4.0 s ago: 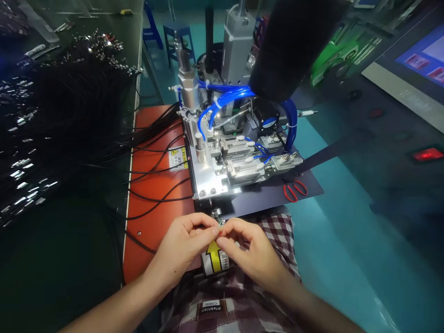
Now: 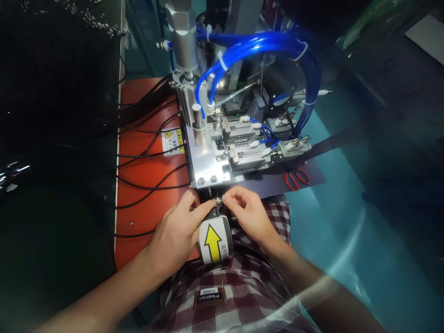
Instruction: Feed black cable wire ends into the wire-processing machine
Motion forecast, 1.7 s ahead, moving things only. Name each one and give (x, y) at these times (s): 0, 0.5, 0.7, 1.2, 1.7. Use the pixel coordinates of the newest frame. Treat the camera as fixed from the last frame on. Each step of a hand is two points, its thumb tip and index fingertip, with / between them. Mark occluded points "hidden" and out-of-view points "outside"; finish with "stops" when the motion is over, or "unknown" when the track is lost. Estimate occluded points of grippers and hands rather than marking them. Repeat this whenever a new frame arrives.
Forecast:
right hand: (223, 196)/(227, 205) (224, 197)/(227, 204) (224, 197)/(226, 205) (225, 197)/(227, 207) (226, 205)/(225, 212)

